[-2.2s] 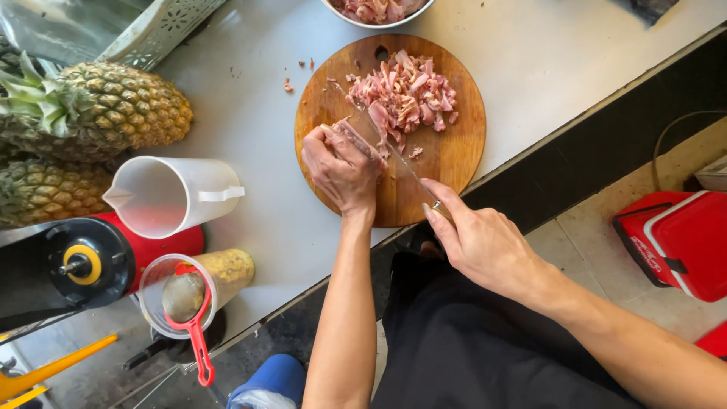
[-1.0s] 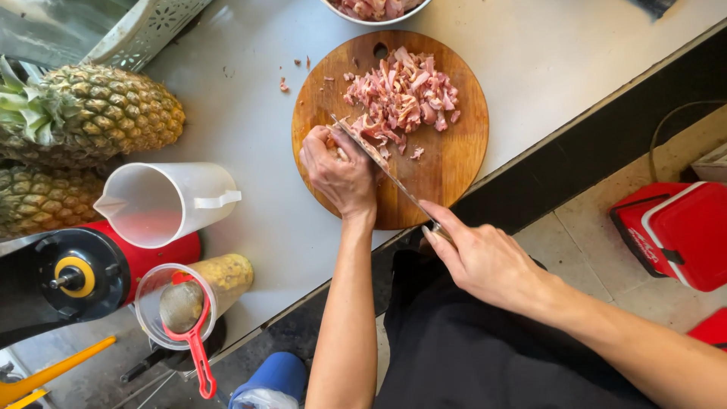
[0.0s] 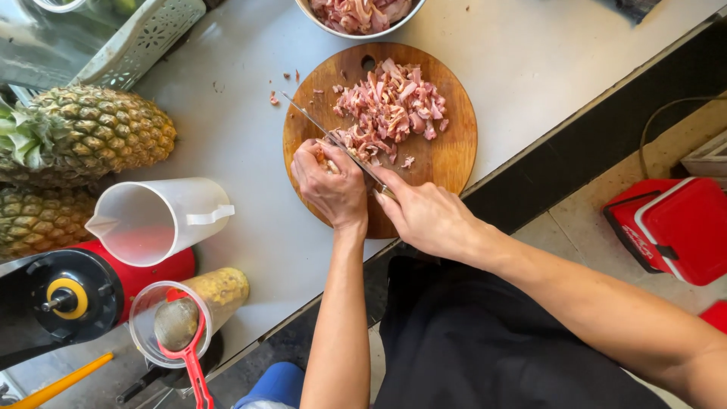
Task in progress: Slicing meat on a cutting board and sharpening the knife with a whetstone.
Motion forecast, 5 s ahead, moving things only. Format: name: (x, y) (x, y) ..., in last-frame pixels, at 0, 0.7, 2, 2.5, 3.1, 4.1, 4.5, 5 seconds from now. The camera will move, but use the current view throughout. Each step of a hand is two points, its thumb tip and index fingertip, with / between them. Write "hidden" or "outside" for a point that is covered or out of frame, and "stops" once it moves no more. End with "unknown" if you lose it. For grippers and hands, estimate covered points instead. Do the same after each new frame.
kitchen knife with wooden handle: (352, 157) (412, 190) (347, 159) (350, 161) (386, 191) (411, 148) (424, 144) (402, 183)
chunk of meat: (334, 161) (344, 161) (328, 162) (330, 161) (331, 162) (345, 162) (344, 168) (345, 182)
left hand: (323, 147)/(326, 150) (322, 144)/(324, 152) (321, 143)/(325, 151) (323, 144)/(326, 151) (322, 144)/(326, 152) (322, 146)/(323, 153) (342, 154)/(319, 151) (370, 190)/(327, 167)
right hand: (387, 201)/(373, 175) (458, 242)/(441, 213) (384, 210)/(370, 181) (389, 211)/(374, 182) (426, 243)/(408, 209) (445, 201)/(430, 170) (454, 201)/(441, 171) (444, 221)/(431, 202)

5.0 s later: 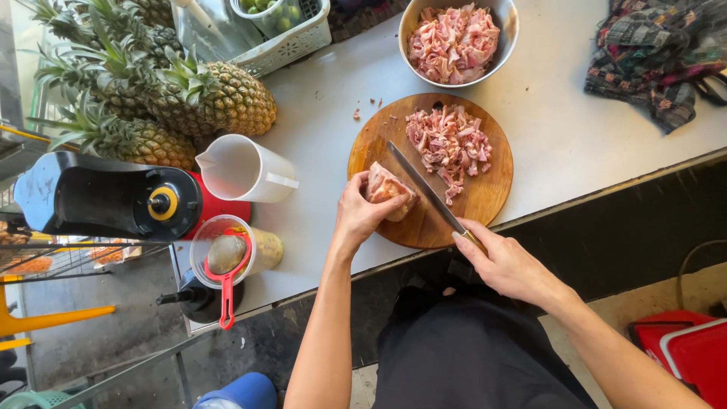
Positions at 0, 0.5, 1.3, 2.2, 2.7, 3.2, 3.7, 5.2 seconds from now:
kitchen knife with wooden handle: (436, 202) (444, 181) (426, 201) (424, 194) (446, 210) (433, 219) (438, 230) (431, 222)
chunk of meat: (389, 191) (401, 186) (398, 195) (401, 199) (403, 190) (398, 197) stops
left hand: (408, 201)/(378, 176) (411, 176)/(374, 186) (422, 198)/(417, 181) (417, 197)/(416, 178) (415, 194)/(414, 173) (417, 196)/(418, 183) stops
right hand: (462, 242)/(455, 227) (465, 226)/(457, 206) (441, 247)/(439, 223) (440, 244)/(435, 225) (466, 254)/(462, 236) (447, 269)/(442, 242) (455, 282)/(450, 260) (444, 268)/(441, 246)

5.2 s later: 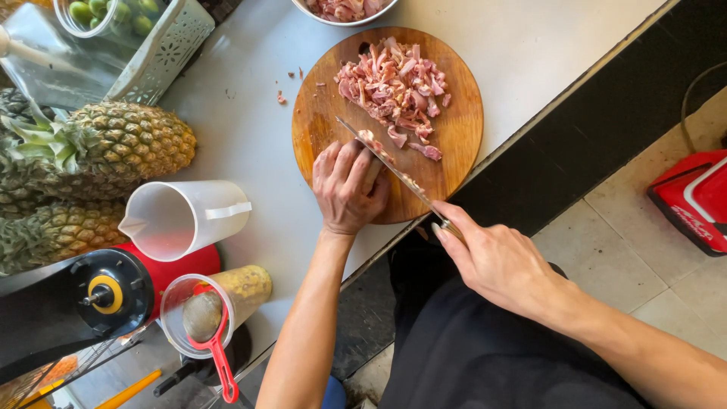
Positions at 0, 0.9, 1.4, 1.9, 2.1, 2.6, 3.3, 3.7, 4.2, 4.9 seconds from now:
kitchen knife with wooden handle: (412, 189) (415, 187) (392, 166) (399, 173) (410, 190) (402, 180) (417, 192) (425, 193) (432, 142) (420, 186)
right hand: (446, 236)/(434, 211) (454, 237)/(438, 215) (423, 210)/(413, 190) (438, 225)/(424, 199) (449, 242)/(437, 216) (442, 233)/(428, 208) (459, 242)/(446, 218) (468, 242)/(452, 216) (467, 205)/(456, 180) (459, 228)/(446, 207)

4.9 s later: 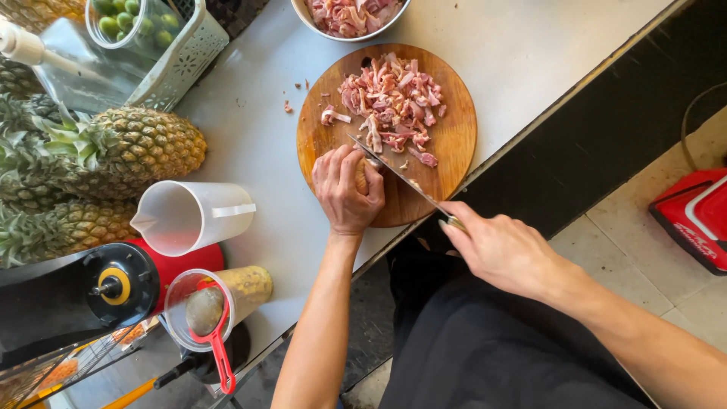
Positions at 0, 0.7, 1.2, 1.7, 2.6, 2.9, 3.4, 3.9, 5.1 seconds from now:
kitchen knife with wooden handle: (416, 189) (383, 172) (369, 157) (393, 178) (400, 180) (413, 183) (383, 175) (390, 181) (404, 188)
right hand: (453, 229)/(441, 210) (417, 218)/(408, 197) (404, 204)/(395, 184) (431, 229)/(419, 209) (438, 230)/(429, 213) (451, 226)/(440, 210) (421, 226)/(410, 205) (431, 234)/(422, 213) (440, 236)/(429, 213)

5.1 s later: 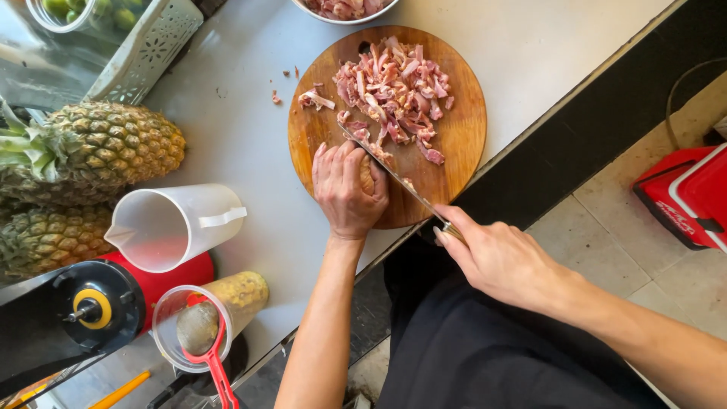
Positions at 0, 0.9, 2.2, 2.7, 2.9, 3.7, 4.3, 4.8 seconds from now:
kitchen knife with wooden handle: (409, 190) (433, 157) (494, 97) (503, 91) (423, 131) (502, 159) (501, 77) (464, 58)
pile of sliced meat strips: (393, 89) (393, 89) (393, 89) (393, 89) (393, 89) (393, 89) (423, 83) (421, 85)
left hand: (373, 159)/(367, 152) (374, 159)/(362, 148) (495, 144)/(475, 73) (358, 127)/(333, 94) (193, 227)/(228, 178) (321, 248)/(304, 209) (350, 60)/(312, 79) (376, 67)/(352, 61)
right hand: (450, 242)/(436, 216) (479, 208)/(463, 182) (544, 134)/(505, 125) (544, 138)/(510, 119) (475, 169)/(429, 155) (510, 213)/(502, 176) (543, 120)/(530, 80) (532, 84)/(504, 58)

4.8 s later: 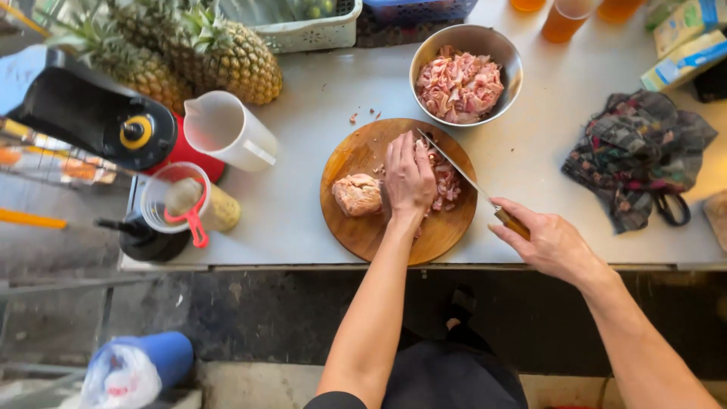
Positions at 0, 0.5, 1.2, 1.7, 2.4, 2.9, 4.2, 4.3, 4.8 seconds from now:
kitchen knife with wooden handle: (473, 184) (481, 170) (476, 226) (455, 224) (565, 88) (471, 101) outside outside outside
pile of sliced meat strips: (437, 180) (434, 182) (432, 181) (418, 159) (475, 82) (491, 76) hidden hidden hidden
left hand: (420, 147)/(410, 133) (422, 184)/(400, 170) (478, 184)/(419, 146) (438, 153)/(424, 138) (526, 64)/(508, 47) (319, 121)/(339, 104) outside outside outside
right hand: (499, 232)/(495, 204) (516, 203)/(500, 178) (500, 254)/(483, 237) (469, 246)/(455, 227) (581, 115)/(563, 104) (504, 129)/(479, 118) outside outside outside

